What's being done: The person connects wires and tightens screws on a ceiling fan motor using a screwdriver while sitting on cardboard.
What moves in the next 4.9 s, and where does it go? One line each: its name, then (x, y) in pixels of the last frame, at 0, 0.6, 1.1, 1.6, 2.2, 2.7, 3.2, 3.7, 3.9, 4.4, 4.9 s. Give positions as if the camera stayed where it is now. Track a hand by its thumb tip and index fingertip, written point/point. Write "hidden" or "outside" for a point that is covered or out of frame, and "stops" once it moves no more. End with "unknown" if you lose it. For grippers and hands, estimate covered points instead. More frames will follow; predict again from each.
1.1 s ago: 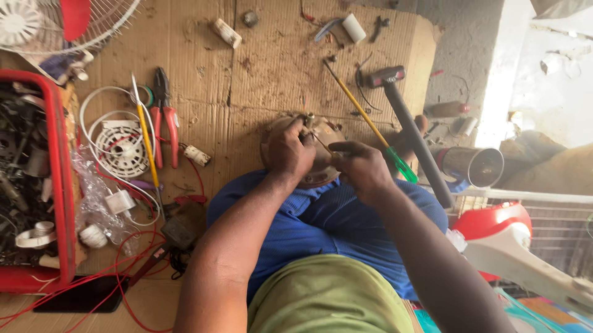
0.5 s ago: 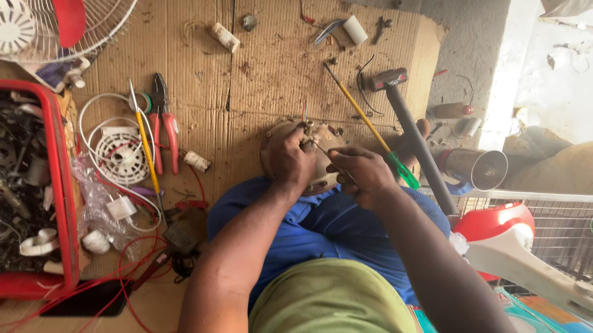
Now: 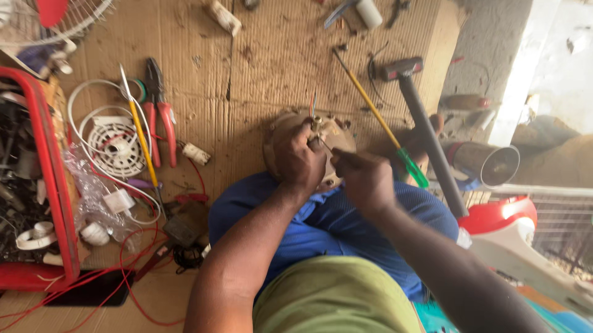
small yellow-handled screwdriver: (335, 155) (345, 152) (413, 63) (373, 58) (352, 108) (337, 94) (394, 121) (383, 124) (377, 106) (352, 122) (344, 123)
white capacitor with blue wires: (369, 13) (369, 13) (369, 13) (371, 3) (302, 73) (339, 39) (385, 100) (370, 104) (362, 105) (338, 109) (328, 135)
left hand: (318, 132)/(312, 116) (318, 137)/(310, 121) (324, 140)/(320, 126) (314, 136)/(316, 125) (320, 142)/(305, 126) (315, 135)/(307, 117) (322, 140)/(311, 125) (318, 137)/(310, 119) stops
right hand: (340, 154)/(340, 147) (336, 160)/(335, 146) (388, 80)/(391, 74) (362, 19)/(372, 18) (333, 76)/(337, 80) (325, 60)/(336, 44) (401, 86)/(394, 77) (382, 99)/(366, 95) (355, 106)/(360, 90) (330, 109)/(332, 101) (329, 112)/(325, 127)

